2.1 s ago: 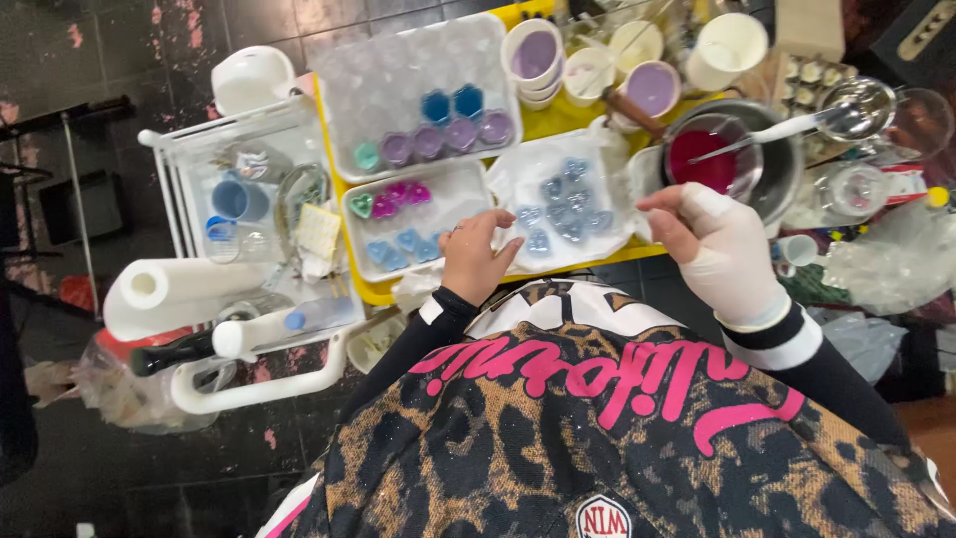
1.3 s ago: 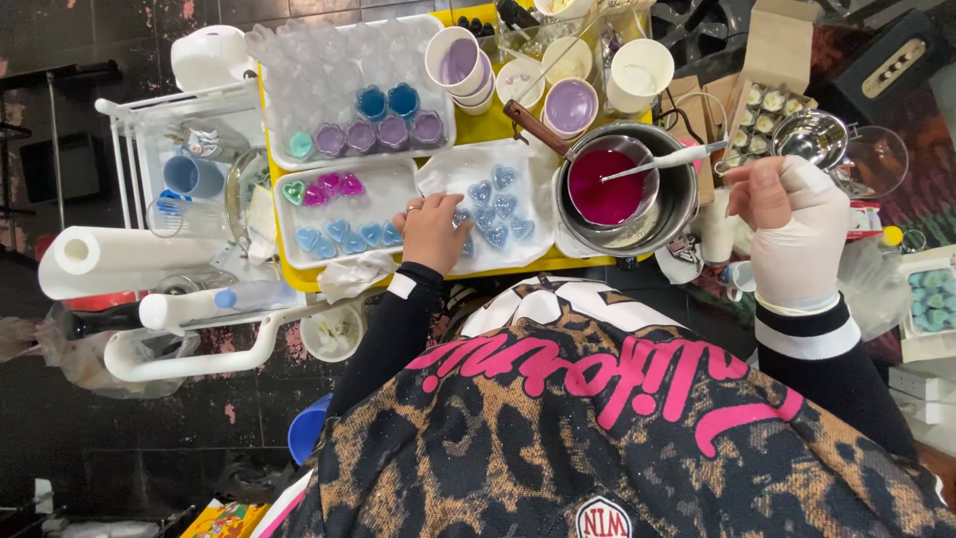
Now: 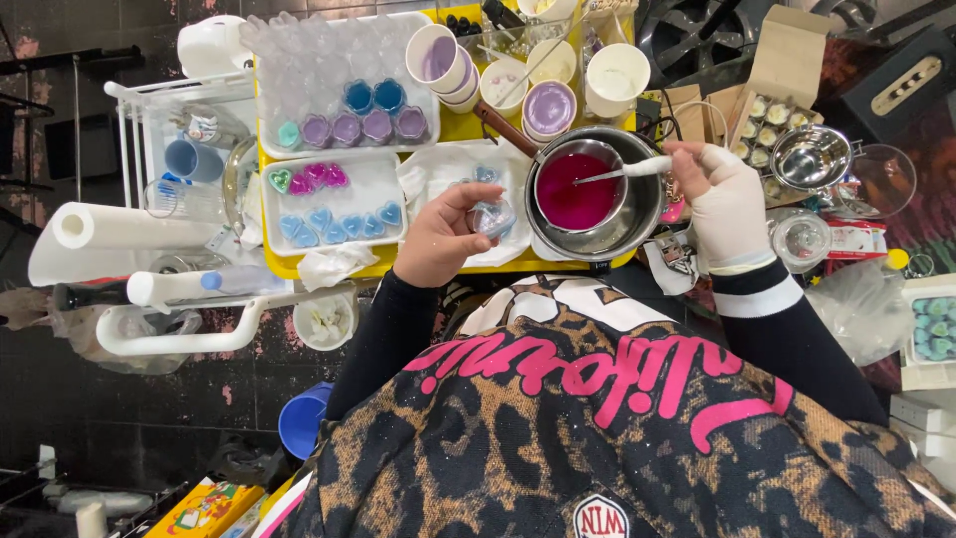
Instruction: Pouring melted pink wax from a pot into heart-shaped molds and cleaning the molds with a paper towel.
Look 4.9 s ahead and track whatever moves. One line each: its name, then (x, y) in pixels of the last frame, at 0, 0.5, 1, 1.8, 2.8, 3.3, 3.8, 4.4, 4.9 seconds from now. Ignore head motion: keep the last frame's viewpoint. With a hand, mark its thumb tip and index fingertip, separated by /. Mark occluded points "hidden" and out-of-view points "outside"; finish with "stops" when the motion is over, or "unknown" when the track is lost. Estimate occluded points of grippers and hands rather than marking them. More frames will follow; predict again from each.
clear heart-shaped glitter mold: (490, 218) (493, 222) (492, 218) (519, 209) (561, 191) (565, 191) (552, 195) (534, 200) (542, 201)
long metal spoon with white handle: (626, 170) (602, 172) (613, 167) (608, 169) (664, 140) (642, 160) (660, 151) (610, 163) (638, 155)
left hand: (489, 247)/(494, 191) (497, 249)/(499, 187) (503, 245)/(504, 194) (536, 235)/(519, 191) (570, 217)/(554, 174) (571, 220)/(556, 175) (561, 223)/(546, 178) (547, 225)/(534, 183) (549, 229)/(538, 183)
right hand: (674, 158)/(666, 147) (648, 156)/(637, 146) (694, 148)/(674, 149) (673, 115)/(654, 138) (762, 76)/(730, 107) (728, 129)/(710, 152) (759, 103)/(731, 134) (664, 108)/(647, 131) (711, 90)/(690, 115)

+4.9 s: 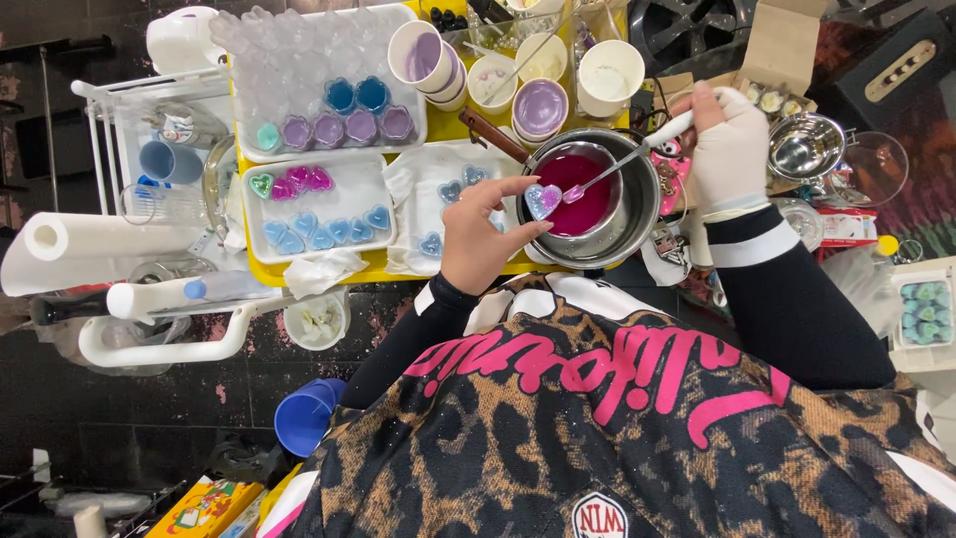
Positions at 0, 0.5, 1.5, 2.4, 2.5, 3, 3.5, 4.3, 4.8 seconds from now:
clear heart-shaped glitter mold: (542, 200) (576, 197) (560, 200) (538, 210) (535, 208) (563, 209) (574, 208) (563, 212) (548, 214)
long metal spoon with white handle: (638, 151) (678, 130) (675, 139) (607, 167) (612, 165) (672, 134) (654, 161) (644, 145) (613, 153)
left hand: (546, 226)/(534, 181) (571, 229)/(559, 164) (561, 229)/(543, 168) (539, 237)/(527, 193) (539, 235)/(525, 191) (561, 236)/(552, 192) (573, 237)/(563, 190) (562, 238)/(552, 192) (548, 241)/(536, 196)
right hand: (705, 84)/(685, 109) (774, 50)/(741, 87) (784, 95)/(751, 122) (654, 102)/(640, 129) (667, 97)/(649, 125) (762, 57)/(729, 96) (732, 110)/(707, 132) (703, 106)/(683, 125) (660, 96)/(644, 124)

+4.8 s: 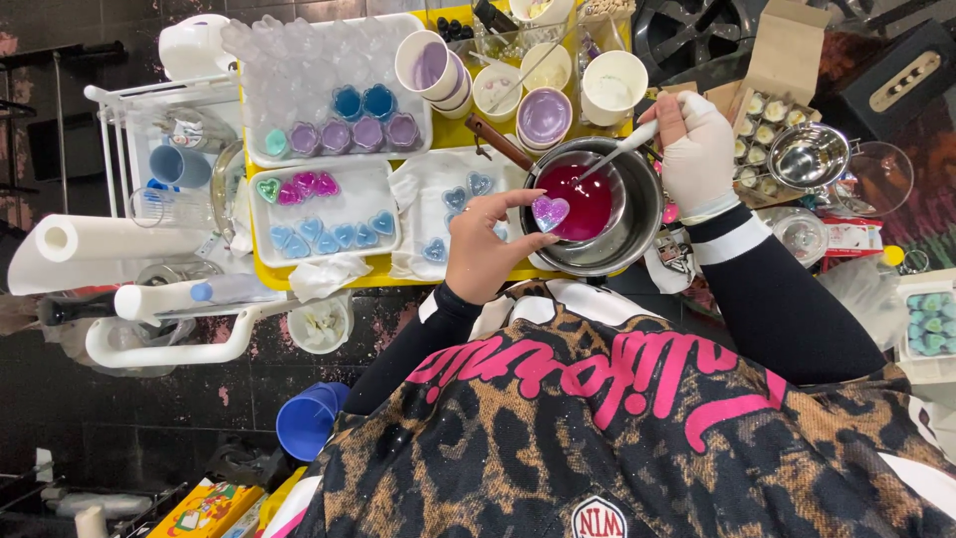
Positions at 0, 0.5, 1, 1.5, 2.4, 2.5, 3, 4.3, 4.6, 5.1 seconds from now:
clear heart-shaped glitter mold: (550, 212) (536, 205) (563, 203) (564, 203) (557, 213) (557, 213) (557, 213) (567, 203) (575, 210) (580, 205)
long metal spoon with white handle: (615, 152) (629, 153) (667, 137) (635, 161) (678, 157) (686, 152) (643, 159) (633, 173) (640, 179) (648, 182)
left hand: (550, 239)/(539, 195) (541, 233)/(526, 189) (563, 230)/(553, 185) (564, 232)/(553, 186) (536, 216)/(531, 185) (520, 204)/(513, 180) (502, 205)/(496, 187) (531, 188)/(531, 172) (557, 198)/(556, 180) (575, 209)/(572, 184)
right hand: (662, 96)/(646, 124) (690, 84)/(669, 113) (757, 57)/(722, 101) (703, 109)/(684, 136) (767, 108)/(740, 133) (778, 101)/(750, 131) (688, 120)/(676, 130) (687, 132)/(663, 152) (702, 138)/(676, 158) (718, 139)/(686, 159)

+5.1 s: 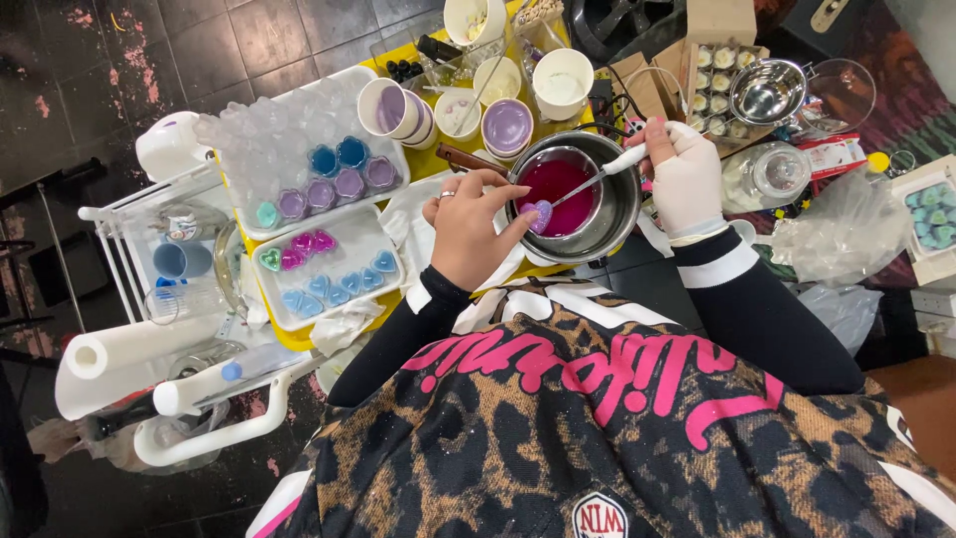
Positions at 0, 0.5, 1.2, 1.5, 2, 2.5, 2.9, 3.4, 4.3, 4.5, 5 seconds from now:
clear heart-shaped glitter mold: (535, 215) (542, 199) (543, 203) (536, 202) (528, 206) (524, 204) (528, 207) (553, 206) (528, 192) (521, 192) (520, 196)
long metal spoon with white handle: (600, 175) (615, 160) (616, 163) (620, 162) (598, 159) (594, 176) (623, 158) (647, 148) (634, 156) (606, 153) (601, 170)
left hand: (532, 219)/(524, 196) (549, 234)/(521, 181) (549, 228)/(528, 193) (545, 225)/(523, 193) (537, 227)/(513, 198) (534, 226)/(513, 197) (535, 229)/(514, 201) (557, 227)/(539, 195) (536, 214)/(514, 182) (531, 214)/(507, 181) (529, 220)/(508, 187)
right hand: (654, 120)/(631, 145) (676, 106)/(652, 128) (679, 110)/(652, 132) (687, 110)/(662, 131) (639, 121)/(626, 134) (636, 115)/(620, 134) (686, 98)/(666, 123) (731, 83)/(703, 109) (700, 114)/(681, 135) (652, 119)/(638, 131) (648, 110)/(629, 133)

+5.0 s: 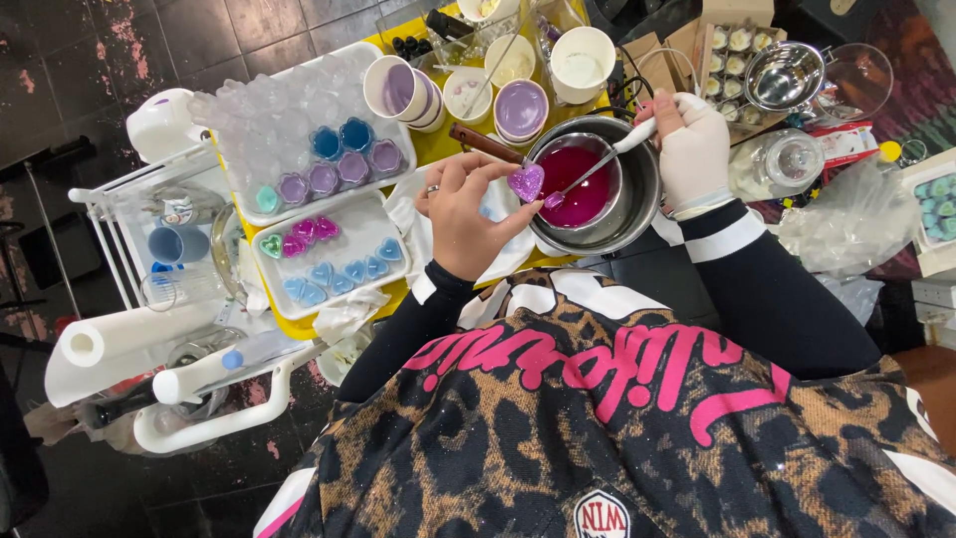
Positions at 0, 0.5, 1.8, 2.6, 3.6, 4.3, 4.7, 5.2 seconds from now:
clear heart-shaped glitter mold: (526, 182) (539, 187) (542, 181) (538, 180) (551, 188) (550, 188) (546, 188) (538, 186)
long metal spoon with white handle: (611, 155) (658, 130) (660, 129) (609, 149) (645, 128) (655, 143) (622, 143) (616, 161)
left hand: (535, 207)/(514, 173) (545, 211)/(523, 179) (542, 215)/(533, 167) (537, 212)/(528, 167) (555, 215)/(542, 177) (554, 216)/(539, 179) (549, 217)/(535, 177) (542, 216)/(529, 176)
right hand: (662, 92)/(641, 116) (738, 66)/(711, 95) (737, 85)/(716, 100) (650, 89)/(636, 119) (724, 58)/(691, 90) (752, 103)/(723, 123) (664, 108)/(653, 121) (658, 100)/(644, 128)

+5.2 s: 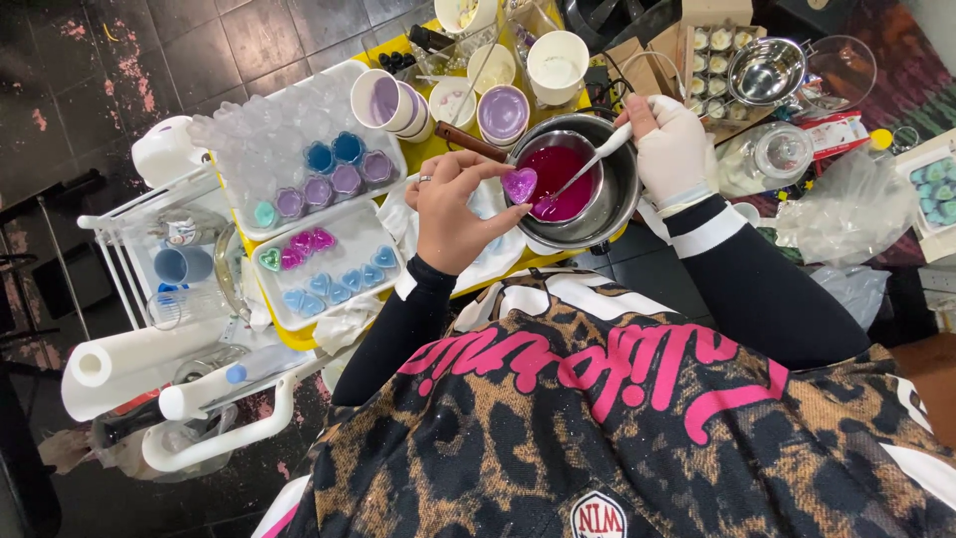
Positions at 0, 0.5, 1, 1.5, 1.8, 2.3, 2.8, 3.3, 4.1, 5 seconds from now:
clear heart-shaped glitter mold: (518, 185) (530, 192) (541, 191) (533, 188) (526, 188) (524, 193) (523, 193) (540, 193) (523, 188) (514, 194)
long metal spoon with white handle: (596, 158) (621, 134) (626, 129) (623, 146) (621, 133) (595, 159) (620, 139) (633, 129) (617, 137) (597, 157)
left hand: (525, 214)/(509, 176) (535, 217)/(518, 182) (546, 216)/(529, 180) (539, 214)/(521, 177) (532, 216)/(514, 179) (530, 219)/(514, 184) (531, 219)/(512, 185) (545, 220)/(528, 184) (527, 217)/(512, 178) (518, 221)/(504, 183)
right hand: (632, 97)/(621, 125) (684, 64)/(661, 94) (698, 56)/(672, 89) (699, 107)/(679, 135) (678, 93)/(662, 112) (630, 100)/(620, 128) (679, 74)/(661, 100) (705, 58)/(678, 91) (663, 100)/(653, 112) (642, 93)/(623, 123)

